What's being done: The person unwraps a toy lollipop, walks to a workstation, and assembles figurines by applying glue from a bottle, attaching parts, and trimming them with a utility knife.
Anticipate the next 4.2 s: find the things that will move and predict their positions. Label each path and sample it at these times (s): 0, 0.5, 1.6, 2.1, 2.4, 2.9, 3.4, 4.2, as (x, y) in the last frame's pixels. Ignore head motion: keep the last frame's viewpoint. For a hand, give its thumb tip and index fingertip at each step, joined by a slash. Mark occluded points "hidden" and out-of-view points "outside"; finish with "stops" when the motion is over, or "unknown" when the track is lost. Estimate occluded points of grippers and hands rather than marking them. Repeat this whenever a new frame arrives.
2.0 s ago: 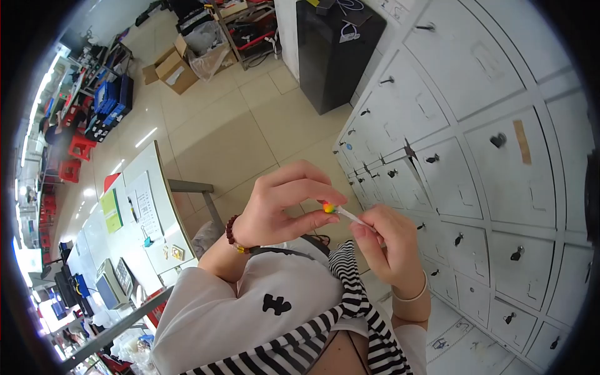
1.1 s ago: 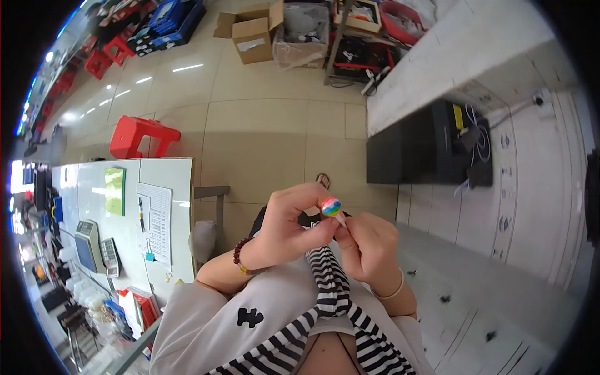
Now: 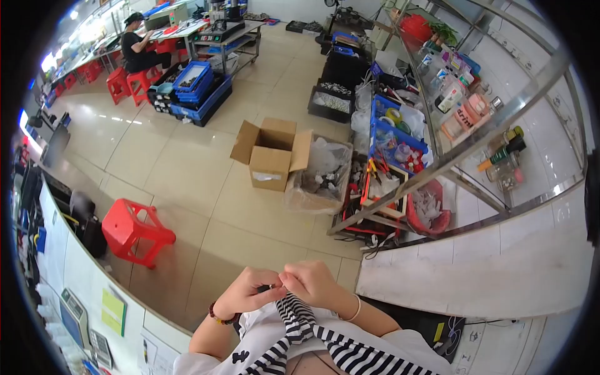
rainbow lollipop with white stick: (280, 280) (281, 143) (217, 64) (230, 49) (236, 54) (235, 49) (234, 50) (229, 50)
left hand: (284, 291)/(277, 294) (279, 145)/(274, 164) (215, 64)/(212, 72) (222, 52)/(224, 58) (232, 53)/(229, 59) (227, 51)/(229, 54) (235, 54)/(234, 57) (231, 52)/(228, 54)
right hand: (285, 275)/(295, 280) (285, 138)/(289, 148) (219, 59)/(222, 63) (231, 46)/(229, 47) (236, 49)/(241, 56) (234, 47)/(235, 47) (231, 49)/(239, 48) (236, 51)/(241, 49)

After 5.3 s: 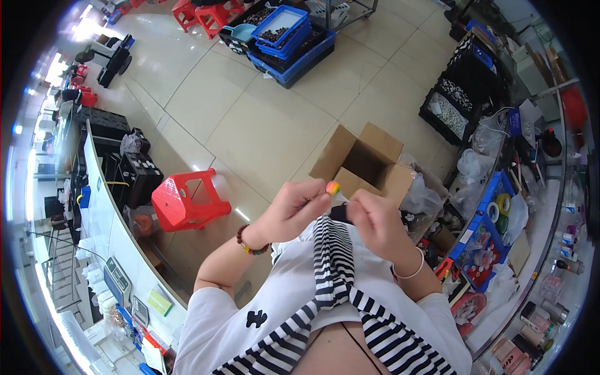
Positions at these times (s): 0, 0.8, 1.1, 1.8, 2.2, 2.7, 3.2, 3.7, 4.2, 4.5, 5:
rainbow lollipop with white stick: (334, 189) (344, 197) (336, 211) (356, 192) (359, 197) (359, 214) (367, 186) (372, 196) (376, 203) (381, 210) (377, 211)
clear plastic lollipop wrapper: (335, 192) (345, 200) (338, 213) (351, 196) (355, 200) (359, 215) (364, 189) (370, 198) (374, 205) (378, 213) (375, 214)
left hand: (326, 199)/(317, 209) (343, 209)/(324, 211) (327, 226)/(300, 220) (348, 195)/(343, 192) (350, 208)/(344, 198) (351, 227)/(342, 223) (355, 191)/(347, 200) (358, 207)/(356, 210) (367, 207)/(354, 218) (371, 216)/(355, 223) (363, 219)/(358, 223)
right hand: (348, 206)/(355, 219) (352, 209)/(353, 217) (361, 222)/(379, 234) (362, 207)/(365, 213) (366, 214)/(369, 224) (376, 218)/(390, 236) (377, 208)/(371, 231) (386, 212)/(394, 193) (385, 217)/(394, 207) (388, 216)/(397, 210) (388, 218)/(397, 212)

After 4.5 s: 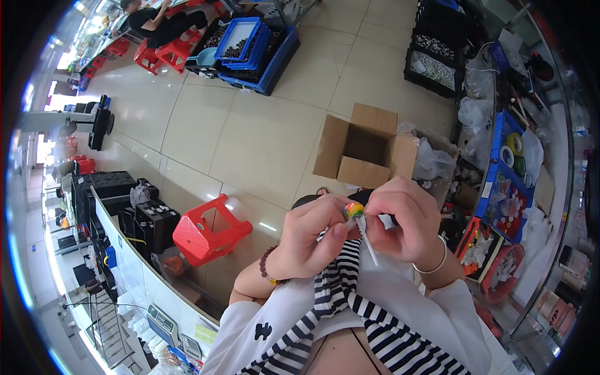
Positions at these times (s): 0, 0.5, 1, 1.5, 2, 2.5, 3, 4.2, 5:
rainbow lollipop with white stick: (356, 212) (355, 212) (364, 222) (363, 212) (361, 205) (351, 218) (352, 211) (426, 170) (551, 325)
clear plastic lollipop wrapper: (353, 216) (354, 215) (362, 225) (360, 215) (359, 208) (347, 221) (346, 216) (320, 173) hidden
left hand: (343, 223)/(333, 232) (343, 224)/(339, 229) (353, 238)/(350, 234) (345, 226)/(343, 228) (348, 218)/(346, 218) (337, 228)/(328, 232) (331, 215)/(323, 229) (316, 174)/(316, 187) (493, 207)/(483, 200)
right hand: (368, 215)/(373, 208) (370, 216)/(375, 209) (373, 223)/(379, 216) (383, 205)/(377, 205) (367, 236)/(365, 232) (375, 219)/(384, 215) (380, 212)/(384, 216) (430, 175)/(430, 203) (548, 316)/(532, 331)

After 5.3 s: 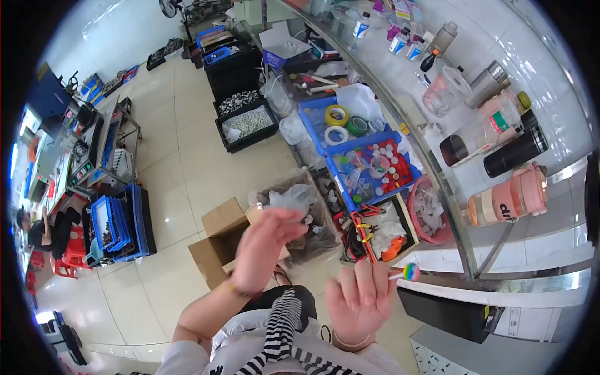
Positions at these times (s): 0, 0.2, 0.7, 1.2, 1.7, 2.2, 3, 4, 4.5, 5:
rainbow lollipop with white stick: (410, 272) (386, 231) hidden hidden hidden hidden hidden hidden hidden hidden
left hand: (270, 217)/(292, 214) (157, 371)/outside (133, 342)/(134, 335) (144, 367)/(140, 363) outside outside (154, 347)/(155, 344) (153, 322)/(158, 322) (153, 309)/(159, 308) (152, 307)/(158, 306)
right hand: (400, 271)/(382, 297) (372, 240)/(357, 266) outside unknown

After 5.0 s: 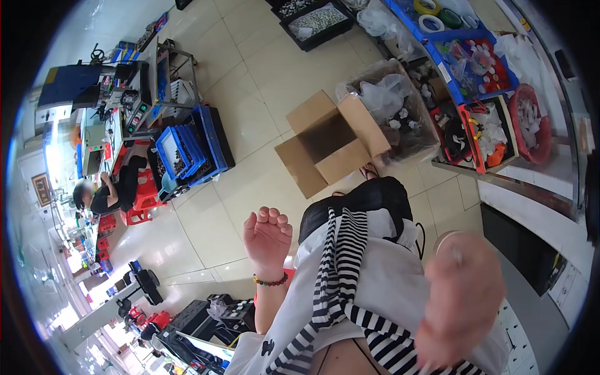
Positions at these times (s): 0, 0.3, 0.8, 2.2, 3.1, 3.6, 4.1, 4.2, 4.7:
clear lidded mug with pink pattern: hidden hidden hidden hidden (159, 224) (135, 168) (123, 69) (127, 58) (132, 13)
left hand: (249, 218)/(259, 215) (248, 216)/(258, 211) (250, 201)/(260, 198) (247, 240)/(249, 234) (127, 334)/(127, 332) (90, 253)/(90, 252) (66, 133)/(67, 129) (71, 114)/(72, 109) (85, 48)/(87, 44)
right hand: (411, 336)/(417, 322) (441, 149)/(439, 143) (500, 149)/(501, 146) unknown

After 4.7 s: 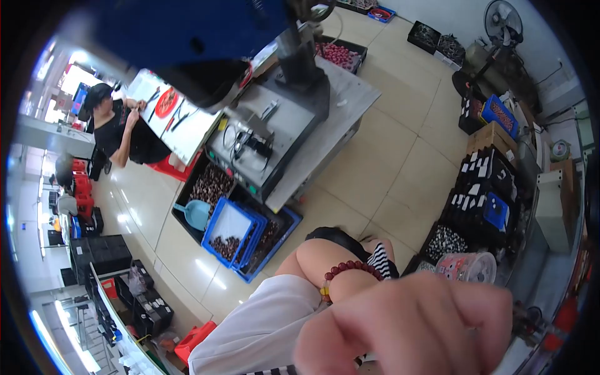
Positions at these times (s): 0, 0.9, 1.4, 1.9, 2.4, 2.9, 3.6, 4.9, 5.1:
clear lidded mug with pink pattern: (466, 269) (465, 27) outside outside (298, 1) stops
left hand: (392, 323)/(415, 360) outside (414, 35)/(406, 38) (389, 31)/(394, 34) (375, 24)/(380, 25) (378, 7)/(383, 7) outside outside outside
right hand: (460, 304)/(456, 310) (475, 52)/(473, 50) (410, 6)/(410, 7) outside (308, 2)/(309, 3) outside outside outside outside

